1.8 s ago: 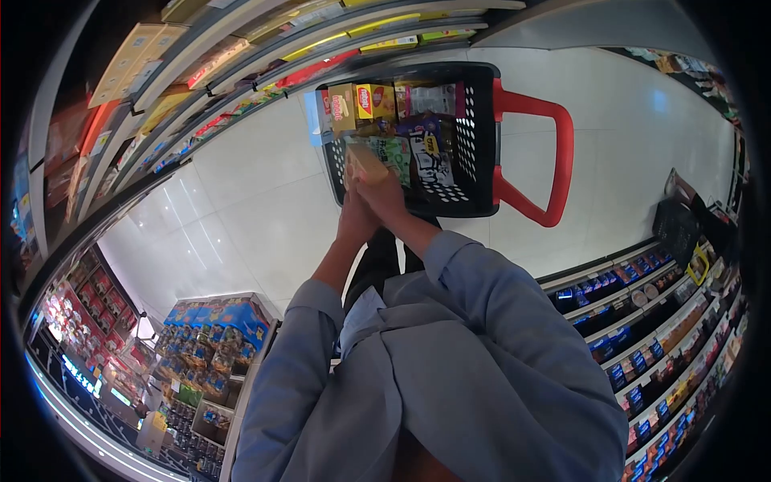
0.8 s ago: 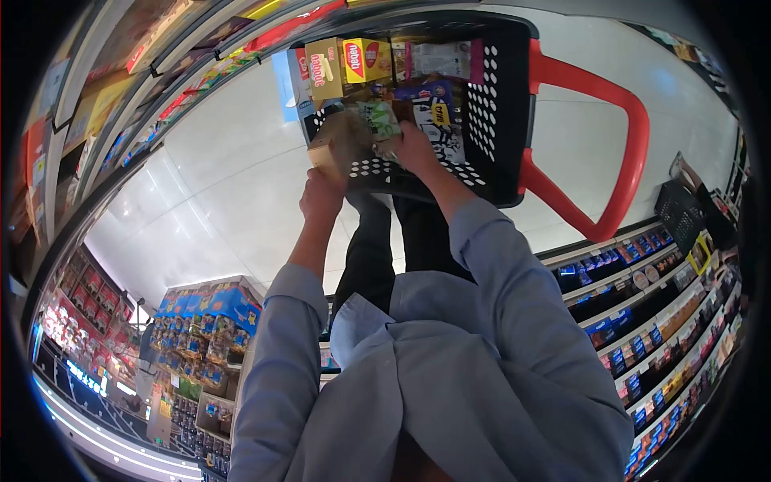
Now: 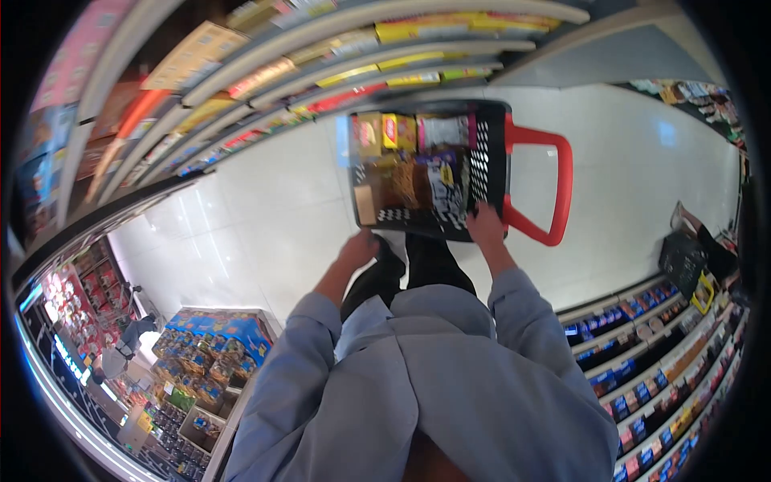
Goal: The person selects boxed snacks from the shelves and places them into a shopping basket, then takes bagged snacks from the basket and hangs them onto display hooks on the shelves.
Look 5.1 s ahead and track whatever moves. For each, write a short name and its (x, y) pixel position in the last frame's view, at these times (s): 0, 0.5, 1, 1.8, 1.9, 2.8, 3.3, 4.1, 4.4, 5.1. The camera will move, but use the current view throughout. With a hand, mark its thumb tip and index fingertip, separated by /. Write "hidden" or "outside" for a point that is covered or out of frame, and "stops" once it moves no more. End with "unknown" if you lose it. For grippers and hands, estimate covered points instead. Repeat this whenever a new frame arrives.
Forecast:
pink biscuit box: hidden hidden hidden hidden hidden (48, 215) (85, 264) (299, 360) (248, 370) (203, 379)
left hand: (377, 243)/(370, 237) (339, 236)/(332, 225) (217, 223)/(217, 207) unknown
right hand: (471, 213)/(478, 208) (465, 241)/(470, 234) (345, 203)/(348, 189) unknown

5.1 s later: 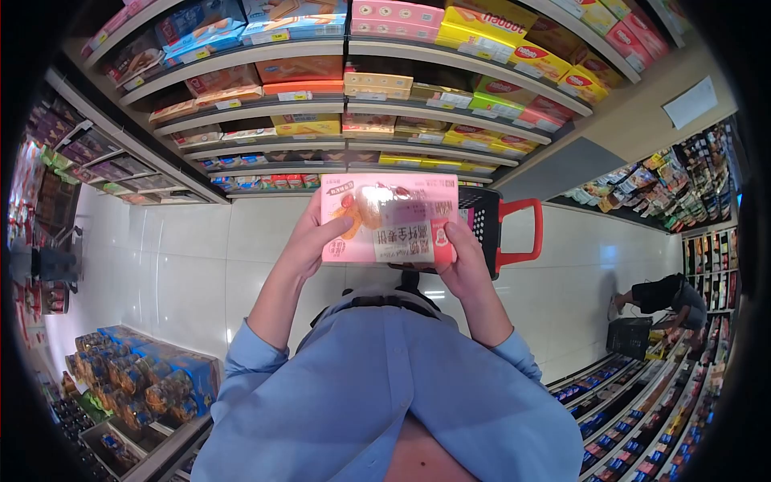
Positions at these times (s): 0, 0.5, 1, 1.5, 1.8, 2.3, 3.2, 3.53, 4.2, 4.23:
pink biscuit box: (389, 218) (433, 209) (464, 167) (526, 176) (527, 180) (498, 187) (457, 242) (443, 239) (412, 247) (412, 247)
left hand: (350, 221)/(344, 183) (385, 219)/(386, 196) (469, 187)/(468, 171) (517, 164)/(505, 154) (526, 179)/(512, 167) (495, 212)/(508, 189) (461, 261)/(450, 246) (454, 250)/(442, 243) (423, 258)/(415, 249) (422, 260)/(414, 252)
right hand: (454, 221)/(434, 208) (462, 199)/(452, 187) (515, 201)/(505, 177) (568, 189)/(559, 176) (570, 184)/(559, 174) (532, 189)/(510, 182) (452, 238)/(448, 238) (439, 238)/(438, 239) (419, 253)/(423, 253) (422, 253)/(425, 253)

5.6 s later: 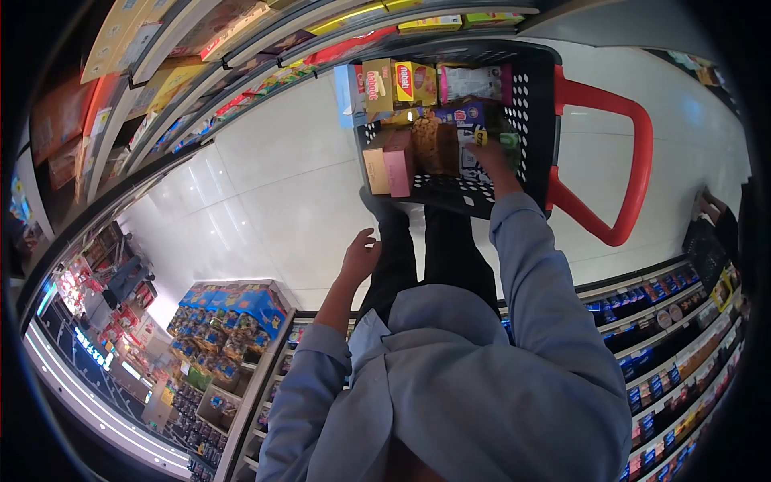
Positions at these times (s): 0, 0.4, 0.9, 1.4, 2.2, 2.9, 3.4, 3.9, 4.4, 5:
brown and white snack bag: (458, 149) (465, 141) (481, 135) (476, 129) stops
left hand: (379, 244)/(371, 230) (383, 238)/(375, 221) (368, 240)/(359, 219) (334, 231)/(321, 205) (242, 245)/(243, 240) (215, 243)/(214, 229) (64, 165)/(62, 158) (66, 154)/(68, 150) (64, 159)/(64, 154) (62, 161)/(60, 157)
right hand: (465, 145)/(476, 145) (491, 141)/(496, 140) (500, 167)/(506, 169) (517, 230)/(525, 233) (413, 213)/(422, 218) (298, 222)/(304, 226) (64, 125)/(69, 106) (86, 86)/(94, 89) (79, 85)/(91, 88) (82, 152)/(87, 140)

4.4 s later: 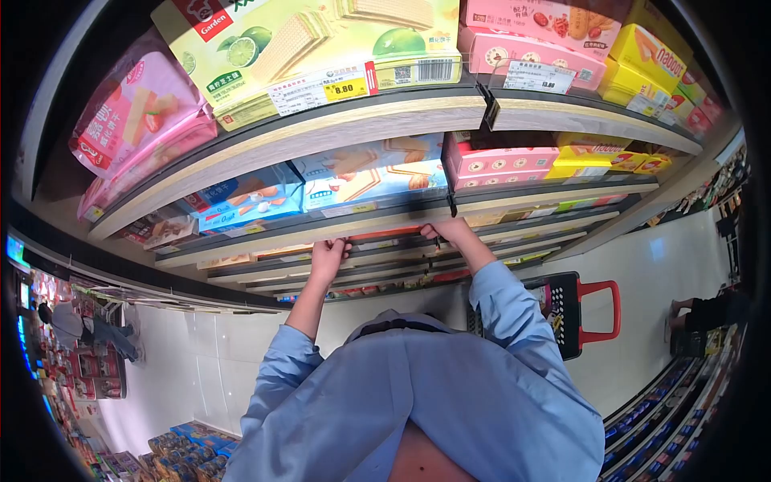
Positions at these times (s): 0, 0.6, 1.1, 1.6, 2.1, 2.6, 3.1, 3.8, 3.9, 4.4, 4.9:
left hand: (342, 238)/(345, 236) (266, 224)/(260, 217) (247, 221)/(245, 215) (242, 220)/(241, 214) (238, 213)/(237, 208) (222, 277)/(216, 266) (230, 291)/(227, 271) (253, 247)/(252, 242) (253, 250)/(252, 244) (244, 255)/(237, 252) (313, 284)/(310, 267)
right hand: (424, 214)/(420, 223) (403, 258)/(410, 255) (349, 284)/(351, 272) (363, 303)/(367, 295) (362, 307)/(365, 298) (314, 268)/(323, 258) (306, 271)/(311, 265) (305, 240)/(307, 232) (301, 241)/(304, 234) (331, 262)/(335, 250) (434, 279)/(435, 273)

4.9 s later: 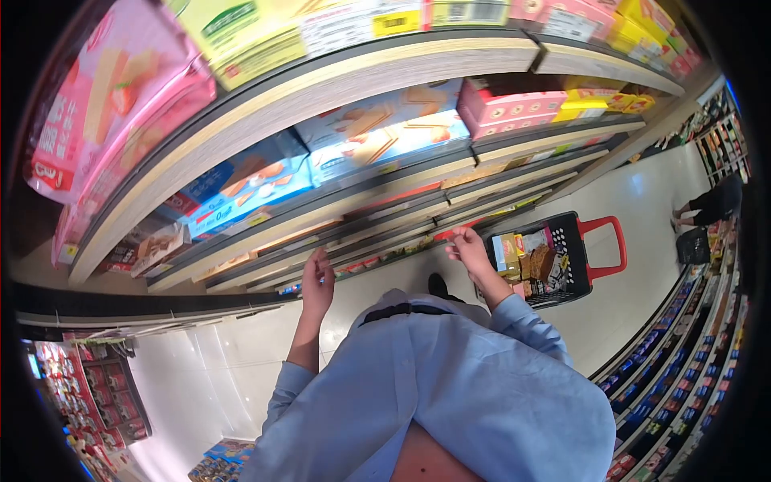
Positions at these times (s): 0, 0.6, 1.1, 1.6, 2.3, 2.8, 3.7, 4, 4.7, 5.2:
bright orange wafer box: (395, 200) (399, 196) (393, 194) (400, 212) (477, 329) (572, 317) (573, 348) (574, 362) (547, 276) (515, 291)
left hand: (329, 267)/(321, 250) (360, 206)/(354, 205) (353, 204)/(338, 194) (369, 236)/(349, 219) (452, 355)/(445, 336) (573, 350)/(568, 331) (514, 376)/(500, 368) (476, 428)/(465, 424) (519, 366)/(510, 360) (520, 379)/(508, 376)
right hand: (454, 236)/(452, 230) (458, 178)/(455, 185) (450, 184)/(444, 183) (475, 207)/(484, 177) (530, 328)/(525, 316) (632, 324)/(626, 313) (607, 358)/(597, 352) (599, 372)/(592, 365) (569, 296)/(568, 282) (537, 298)/(538, 292)

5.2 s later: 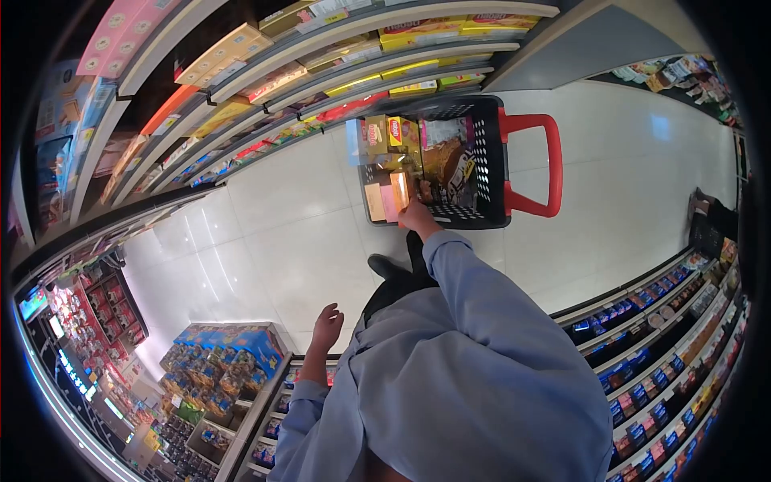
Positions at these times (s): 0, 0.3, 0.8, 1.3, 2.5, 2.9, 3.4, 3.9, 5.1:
black shopping basket with red handle: (434, 164) (434, 164) (434, 164) (434, 164) (433, 162) (470, 169) (505, 164) (533, 164) (589, 156)
left hand: (341, 314)/(335, 304) (345, 297)/(340, 284) (331, 314)/(325, 299) (417, 278)/(408, 261) (537, 179)/(523, 180) (576, 185)/(561, 187) (608, 191)/(599, 187) (631, 188)/(623, 187) (674, 185)/(668, 180)
right hand: (401, 212)/(412, 202) (430, 220)/(436, 209) (484, 337)/(487, 336) (533, 293)/(535, 281) (624, 309)/(621, 305) (634, 310)/(631, 309) (648, 300)/(647, 297) (676, 257)/(673, 255) (685, 187)/(679, 183)

